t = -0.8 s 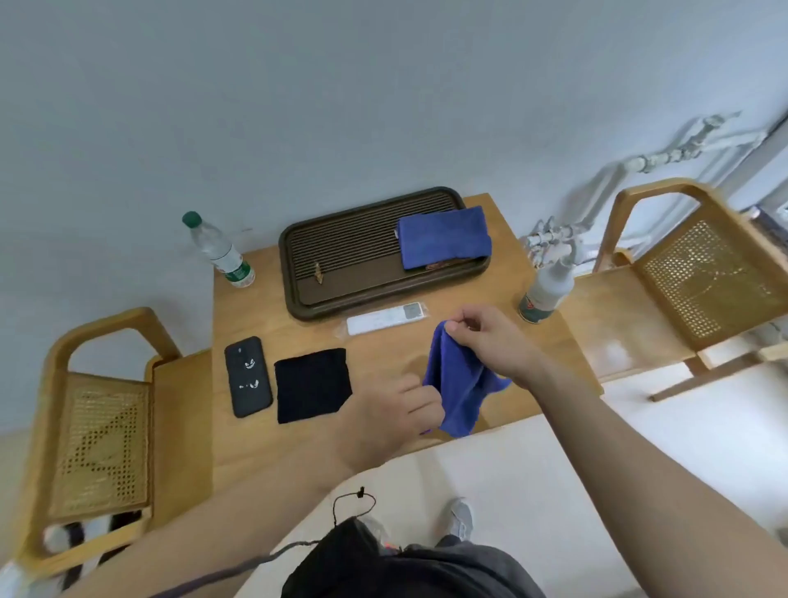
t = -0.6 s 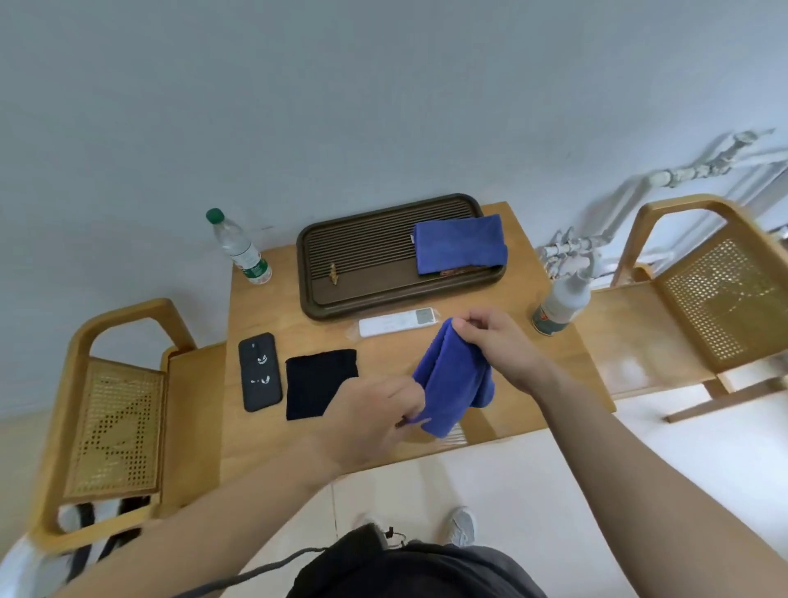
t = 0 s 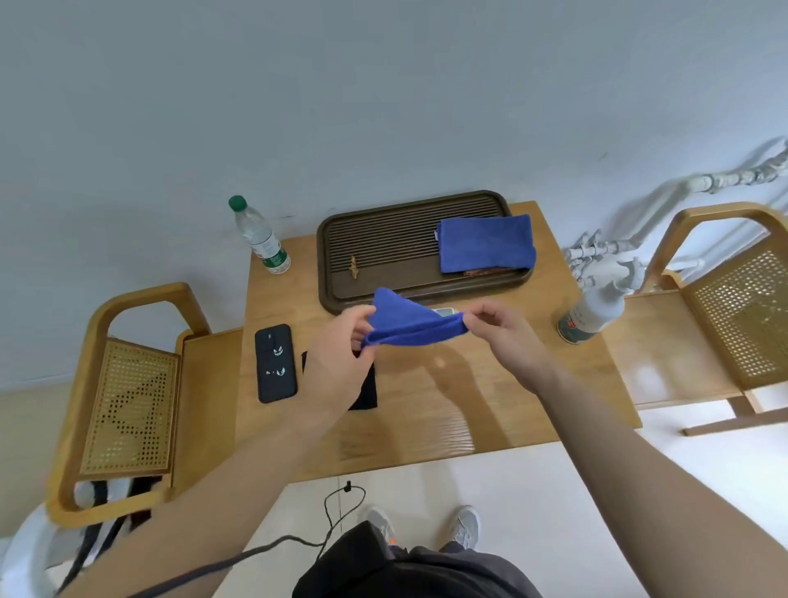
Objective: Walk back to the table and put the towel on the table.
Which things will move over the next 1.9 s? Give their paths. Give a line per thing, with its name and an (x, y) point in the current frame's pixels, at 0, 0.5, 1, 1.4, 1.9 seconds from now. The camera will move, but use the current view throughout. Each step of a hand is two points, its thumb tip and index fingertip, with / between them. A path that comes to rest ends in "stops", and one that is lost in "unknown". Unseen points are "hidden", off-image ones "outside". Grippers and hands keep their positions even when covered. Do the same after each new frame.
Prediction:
small blue towel with hanging loop: (411, 322) (419, 390) (415, 383) (418, 379) (414, 387)
left hand: (373, 344)/(374, 311) (384, 385)/(388, 371) (408, 428)/(403, 401) (401, 400)/(403, 400) (400, 360)/(403, 362)
right hand: (467, 317)/(457, 326) (448, 366)/(441, 369) (436, 399)/(448, 409) (444, 386)/(445, 366) (431, 388)/(430, 380)

